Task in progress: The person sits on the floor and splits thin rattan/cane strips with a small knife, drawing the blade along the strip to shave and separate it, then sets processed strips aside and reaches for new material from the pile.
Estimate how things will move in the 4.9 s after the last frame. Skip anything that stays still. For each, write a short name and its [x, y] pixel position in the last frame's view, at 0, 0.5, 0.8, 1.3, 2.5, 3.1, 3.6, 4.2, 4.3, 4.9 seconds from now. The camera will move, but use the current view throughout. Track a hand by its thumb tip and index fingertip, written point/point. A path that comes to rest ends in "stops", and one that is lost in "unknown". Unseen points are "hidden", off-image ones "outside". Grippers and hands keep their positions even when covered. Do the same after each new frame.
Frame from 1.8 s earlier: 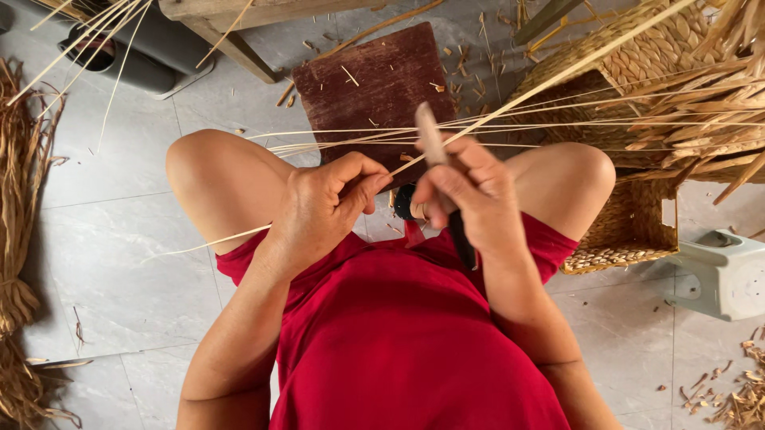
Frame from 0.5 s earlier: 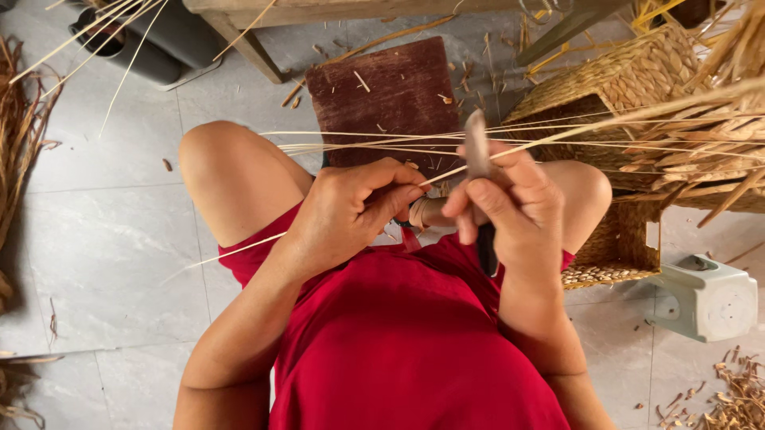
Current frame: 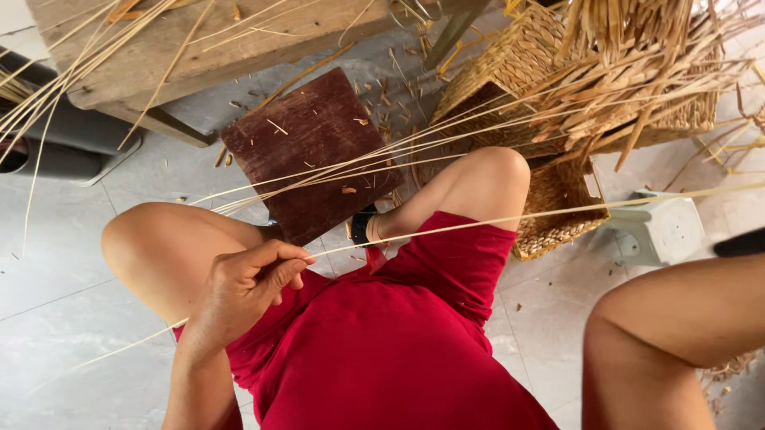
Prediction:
small knife with black handle: [549, 165] [689, 131] [419, 220] [428, 196] [404, 214] [397, 221] [392, 215] [421, 191] [450, 169] [414, 191]
long thin pale rattan strip: [418, 234] [399, 184] [378, 186] [381, 184] [384, 180] [390, 179] [388, 169] [389, 170] [390, 169] [390, 164]
left hand: [301, 261]/[308, 256] [311, 239]/[316, 234] [346, 208]/[344, 204] [335, 222]/[335, 222] [338, 219]/[340, 220] [342, 220]/[344, 219] [333, 219]/[333, 219] [328, 221]/[328, 219] [325, 222]/[325, 220] [327, 216]/[327, 214]

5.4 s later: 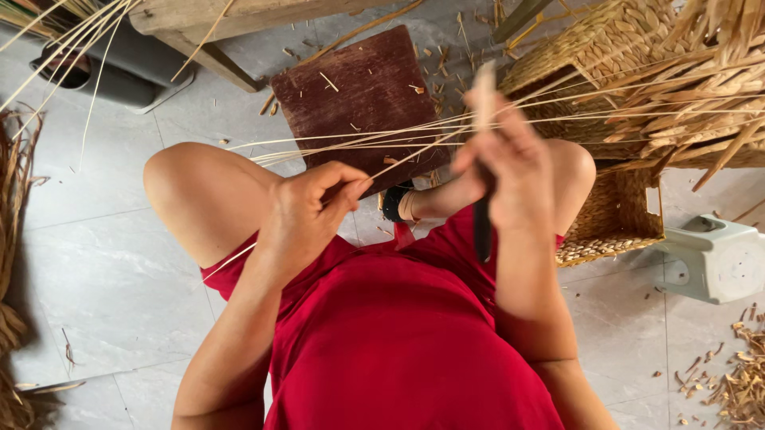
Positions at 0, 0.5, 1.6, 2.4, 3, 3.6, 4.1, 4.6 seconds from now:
small knife with black handle: [483, 161] [425, 187] [426, 181] [489, 160] [474, 171] [441, 178] [458, 167] [447, 172]
long thin pale rattan strip: [442, 140] [448, 124] [451, 118] [477, 116] [492, 115] [467, 114] [475, 110] [480, 104]
left hand: [364, 182]/[364, 178] [361, 179]/[360, 176] [344, 177]/[343, 175] [342, 183]/[339, 171] [394, 147]/[387, 146] [338, 131]/[329, 136] [268, 120]/[262, 110] [332, 167]/[333, 165]
right hand: [476, 137]/[468, 109] [421, 161]/[409, 145] [418, 157]/[409, 138] [495, 130]/[489, 102] [476, 143]/[467, 113] [437, 150]/[428, 122] [459, 134]/[450, 104] [442, 141]/[435, 116]

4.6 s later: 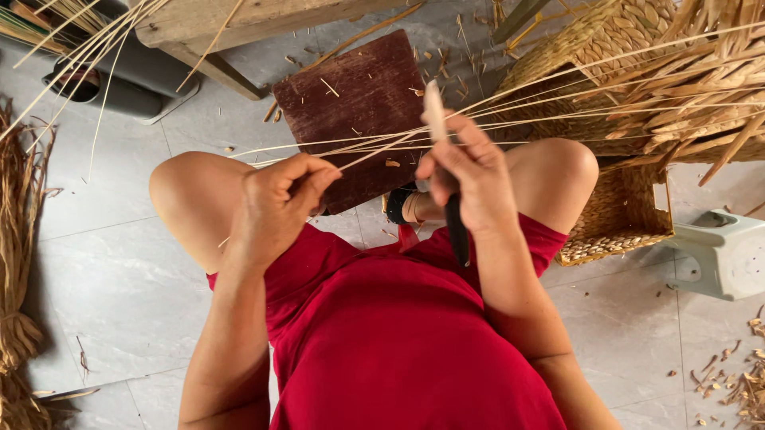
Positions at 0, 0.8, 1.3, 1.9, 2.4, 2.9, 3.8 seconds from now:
small knife with black handle: [447, 174] [572, 154] [645, 132] [721, 110] [592, 137] [577, 113] [584, 137]
long thin pale rattan strip: [478, 105] [519, 107] [431, 113] [403, 101] outside outside hidden
left hand: [331, 172]/[333, 171] [179, 167]/[182, 166] [151, 143]/[157, 139] [216, 118]/[225, 120] [222, 4]/[222, 3] outside outside
right hand: [440, 144]/[434, 119] [598, 110]/[601, 87] unknown

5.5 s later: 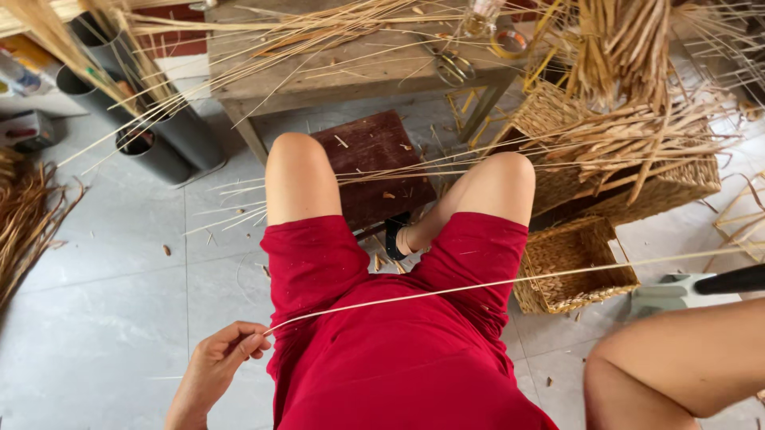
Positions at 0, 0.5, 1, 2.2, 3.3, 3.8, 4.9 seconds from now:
small knife with black handle: hidden [477, 234] [487, 198] [411, 245] [413, 248] [406, 253] [437, 224]
long thin pale rattan strip: [478, 285] [412, 179] [425, 200] [414, 192] [420, 197] stops
left hand: [257, 335]/[266, 332] [351, 245]/[356, 241] [319, 254]/[323, 252] [369, 237]/[365, 233] [355, 250]/[352, 248] [340, 259]/[338, 254] [254, 286]/[253, 276]

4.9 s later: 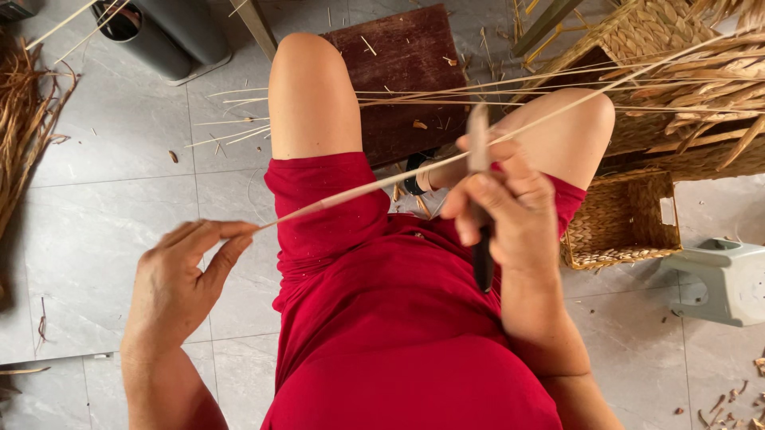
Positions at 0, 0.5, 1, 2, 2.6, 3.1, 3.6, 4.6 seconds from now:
small knife with black handle: [480, 197] [436, 218] [435, 217] [506, 175] [444, 208] [448, 204] [495, 182] [478, 191]
long thin pale rattan strip: [466, 155] [443, 166] [453, 150] [421, 153] [468, 138] [467, 141] [463, 142] [458, 144]
left hand: [248, 242]/[248, 229] [159, 167]/[61, 132] [361, 207]/[367, 199] [275, 214]/[282, 207] [359, 200]/[368, 194] [323, 227]/[336, 211] [303, 220]/[317, 214] [332, 219]/[343, 207]
right hand: [478, 174]/[465, 143] [429, 198]/[414, 169] [428, 196]/[416, 167] [510, 141]/[501, 111] [433, 183]/[421, 156] [437, 185]/[425, 157] [494, 152]/[484, 123] [474, 163]/[460, 133]

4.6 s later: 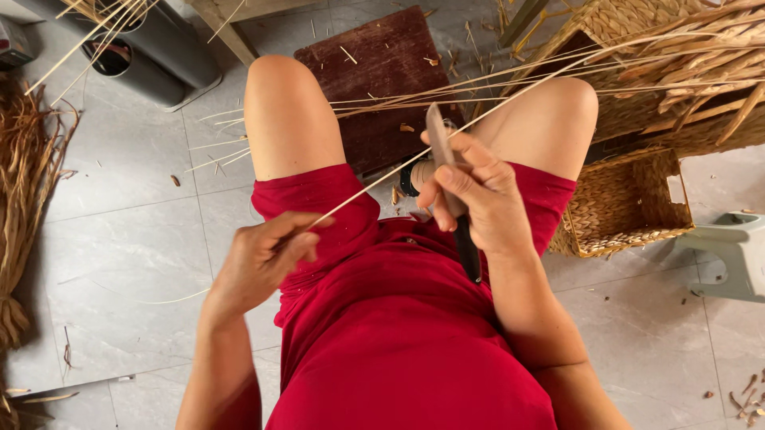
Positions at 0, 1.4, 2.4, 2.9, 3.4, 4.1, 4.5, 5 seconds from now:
small knife with black handle: [454, 193] [383, 269] [420, 217] [418, 217] [494, 174] [543, 157] [424, 221] [449, 198]
long thin pale rattan strip: [430, 148] [372, 185] [365, 190] [379, 179] [377, 182] [380, 195] [373, 186] [378, 185]
left hand: [314, 234]/[324, 221] [348, 207]/[360, 191] [294, 236]/[303, 216] [347, 216]/[355, 211] [280, 244]/[292, 234] [302, 238]/[312, 237] [343, 215]/[353, 211] [321, 225]/[328, 224]
right hand: [446, 167]/[430, 137] [372, 277]/[336, 251] [405, 196]/[392, 160] [399, 196]/[384, 164] [491, 138]/[486, 99] [559, 115]/[558, 77] [409, 206]/[389, 167] [435, 178]/[420, 147]

